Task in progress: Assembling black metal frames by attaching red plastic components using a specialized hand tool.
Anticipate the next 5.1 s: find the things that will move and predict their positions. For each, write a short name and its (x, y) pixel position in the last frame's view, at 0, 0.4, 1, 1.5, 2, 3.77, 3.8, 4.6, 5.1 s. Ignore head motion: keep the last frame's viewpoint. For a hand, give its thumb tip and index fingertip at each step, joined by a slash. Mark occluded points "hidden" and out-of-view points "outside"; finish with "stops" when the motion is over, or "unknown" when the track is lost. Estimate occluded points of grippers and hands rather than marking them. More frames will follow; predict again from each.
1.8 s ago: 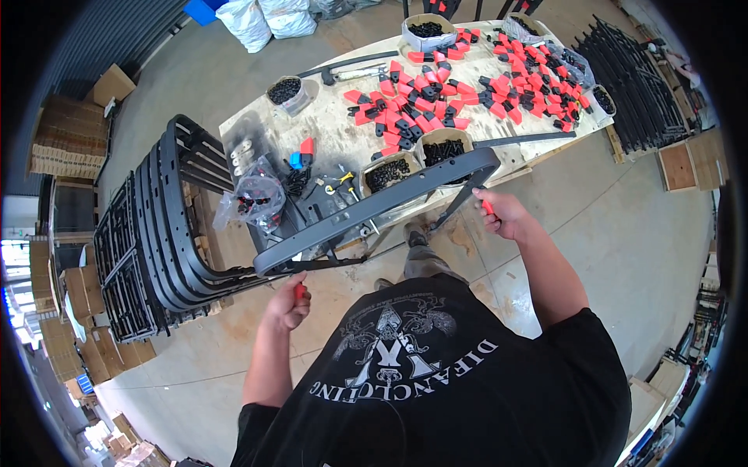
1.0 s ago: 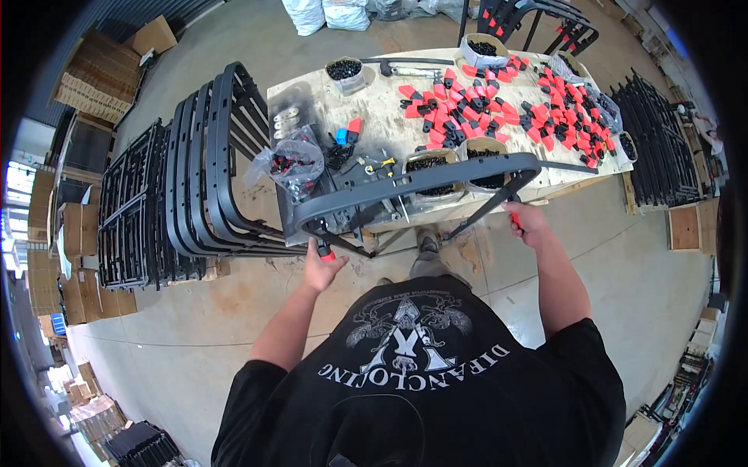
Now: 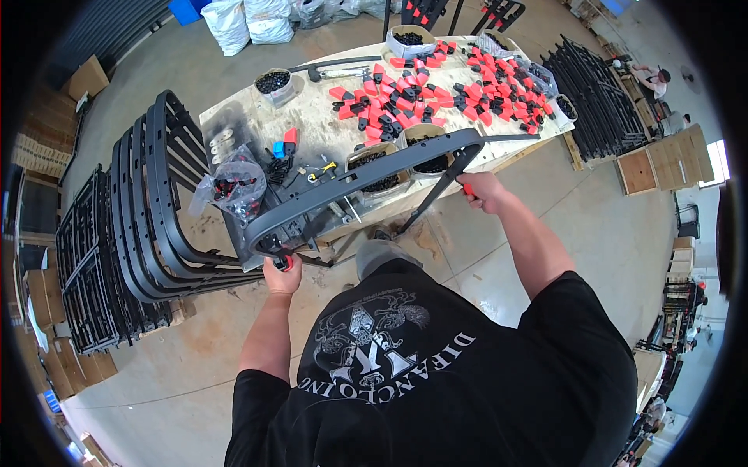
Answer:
black U-shaped metal frame with red levers: (365, 177) (359, 184) (343, 170) (354, 168) (363, 162) stops
yellow and black T-handle hex key: (326, 172) (326, 172) (326, 172) (339, 209) (376, 227) (490, 196) (494, 197) (467, 174) (470, 173)
silver ratchet wrench: (314, 181) (314, 181) (325, 197) (334, 211) (386, 237) (448, 194) (447, 199) (458, 216) (467, 212)
left hand: (295, 256)/(286, 249) (295, 257)/(286, 251) (296, 259)/(286, 256) (300, 260)/(287, 255) (363, 257)/(359, 247) (458, 202)/(451, 205) (455, 201)/(449, 205) (465, 201)/(451, 192) (471, 199)/(463, 192)
right hand: (460, 183)/(462, 189) (449, 192)/(458, 185) (322, 212)/(325, 191) (335, 223)/(340, 217) (394, 252)/(398, 245) (478, 205)/(465, 200) (480, 206)/(470, 195) (467, 165)/(458, 172) (467, 169)/(459, 172)

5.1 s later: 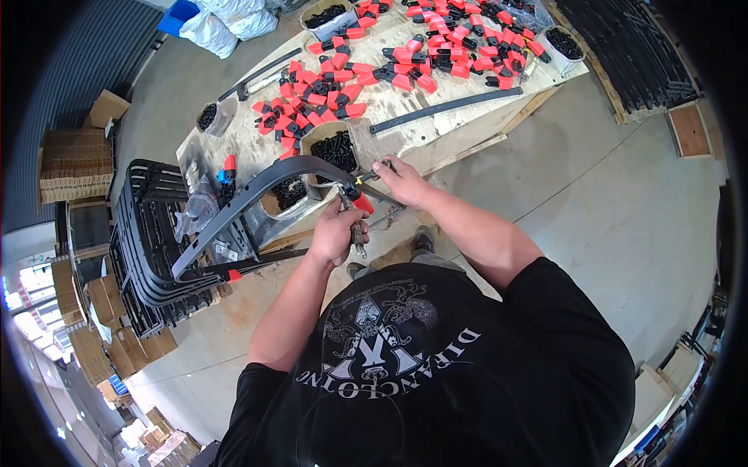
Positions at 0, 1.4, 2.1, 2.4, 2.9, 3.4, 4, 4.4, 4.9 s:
silver ratchet wrench: (355, 229) (357, 231) (358, 229) (358, 227) (356, 227) (355, 227) (354, 222) (359, 217) (364, 212)
right hand: (375, 167)/(377, 168) (383, 160)/(379, 178) (371, 166)/(380, 188) (369, 165)/(376, 182) (367, 170)/(380, 183) (365, 170)/(380, 185) (363, 172)/(378, 186) (385, 200)/(396, 198) (385, 233)/(409, 208)

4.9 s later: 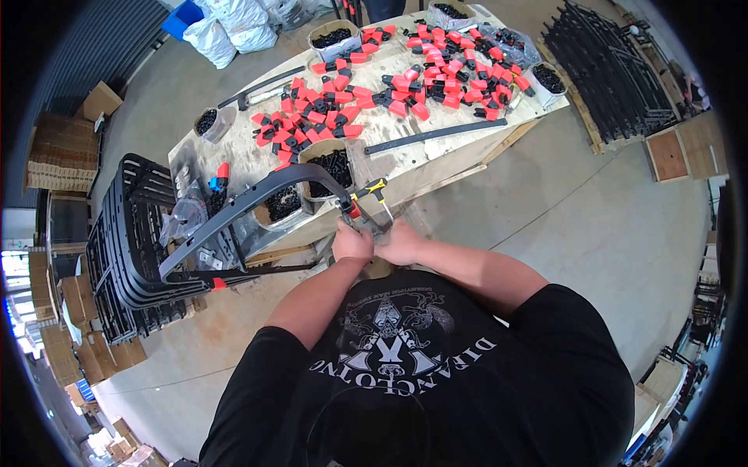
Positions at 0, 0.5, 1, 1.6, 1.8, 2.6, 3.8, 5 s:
black U-shaped metal frame with red levers: (243, 203) (243, 203) (243, 203) (243, 203) (243, 203) (255, 213) (247, 220) (253, 223)
yellow and black T-handle hex key: (375, 193) (405, 188) (387, 243) (268, 241) (247, 211) stops
silver ratchet wrench: (353, 229) (341, 232) (267, 252) (269, 297) (265, 243) hidden hidden hidden
left hand: (362, 230)/(341, 223) (351, 233)/(342, 230) (277, 256)/(275, 254) (275, 295)/(273, 290) (260, 328)/(260, 324) (228, 272)/(225, 274) (231, 288)/(232, 288) (241, 281)/(229, 274)
right hand: (374, 249)/(397, 227) (403, 226)/(406, 231) (388, 257)/(398, 257) (279, 250)/(282, 247) (264, 245)/(272, 244) (352, 199)/(372, 196) (357, 198)/(357, 216) (350, 212)/(363, 220)

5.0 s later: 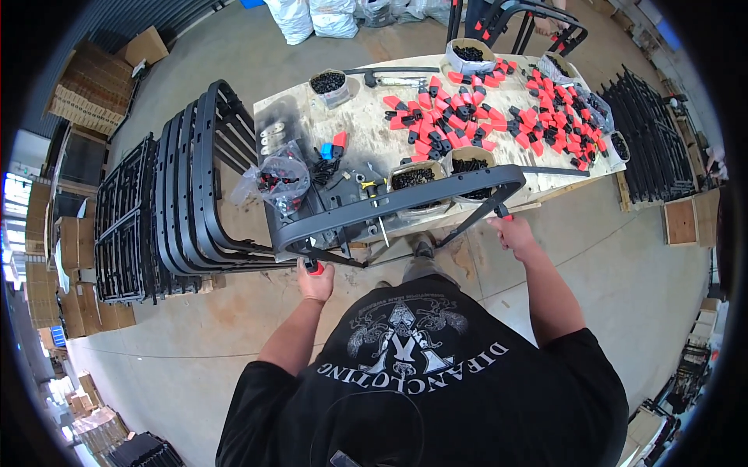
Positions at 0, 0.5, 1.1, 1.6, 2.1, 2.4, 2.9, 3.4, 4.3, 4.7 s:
black U-shaped metal frame with red levers: (395, 203) (405, 208) (407, 192) (403, 208) (404, 199) (385, 201) (403, 201) stops
left hand: (332, 263)/(314, 251) (328, 259)/(323, 250) (326, 259)/(320, 248) (322, 262)/(315, 250) (326, 259)/(317, 249) (328, 262)/(314, 259) (274, 179)/(274, 176) (300, 185)/(295, 176) (384, 197)/(383, 178) (374, 211)/(371, 197)
right hand: (494, 221)/(503, 231) (492, 227)/(504, 228) (481, 226)/(491, 207) (480, 220)/(489, 209) (527, 189)/(541, 179) (407, 82)/(418, 79) (387, 140)/(390, 134) (389, 152)/(392, 151) (385, 145)/(391, 136) (387, 143)/(392, 135)

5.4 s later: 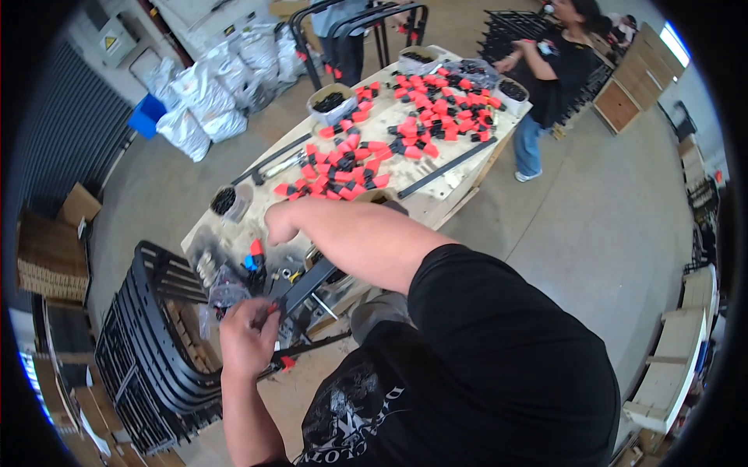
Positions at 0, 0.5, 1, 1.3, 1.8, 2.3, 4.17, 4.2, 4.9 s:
left hand: (275, 315)/(268, 307) (274, 316)/(267, 311) (277, 311)/(271, 310) (276, 315)/(269, 314) (281, 311)/(266, 298) (280, 313)/(273, 305) (337, 284)/(310, 281) (338, 284)/(311, 281) (338, 274)/(314, 275)

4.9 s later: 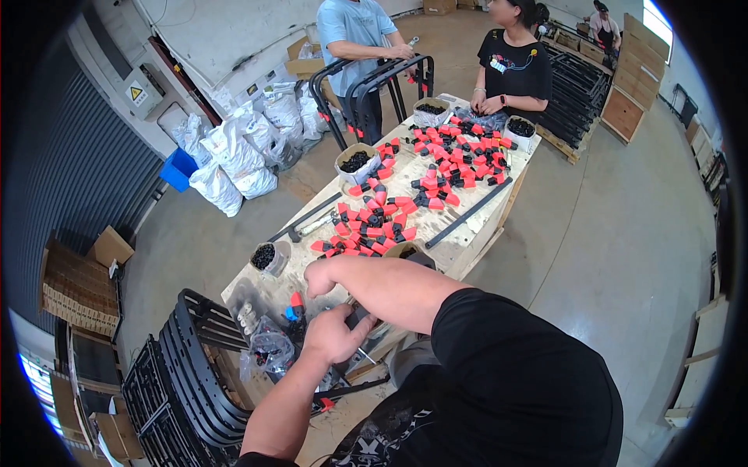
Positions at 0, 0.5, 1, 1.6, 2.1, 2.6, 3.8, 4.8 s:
black U-shaped metal frame with red levers: (359, 314) (359, 314) (359, 314) (359, 314) (359, 314) (359, 314) (366, 340) (461, 286)
small red and black plastic clip: hidden (324, 346) (323, 349) (326, 344) (325, 346) (327, 345) (361, 331) (361, 331)
left hand: (372, 320)/(350, 323) (314, 340)/(318, 341) (318, 351)/(325, 349) (325, 345)/(326, 346) (320, 349)/(325, 342) (320, 346)/(327, 341) (295, 388)/(295, 395) (390, 319)/(390, 338)
right hand: (314, 299)/(319, 290) (313, 293)/(319, 281) (313, 295)/(318, 284) (312, 295)/(318, 285) (314, 294)/(318, 283) (314, 294)/(317, 282) (320, 304)/(323, 297) (528, 209)/(528, 223)

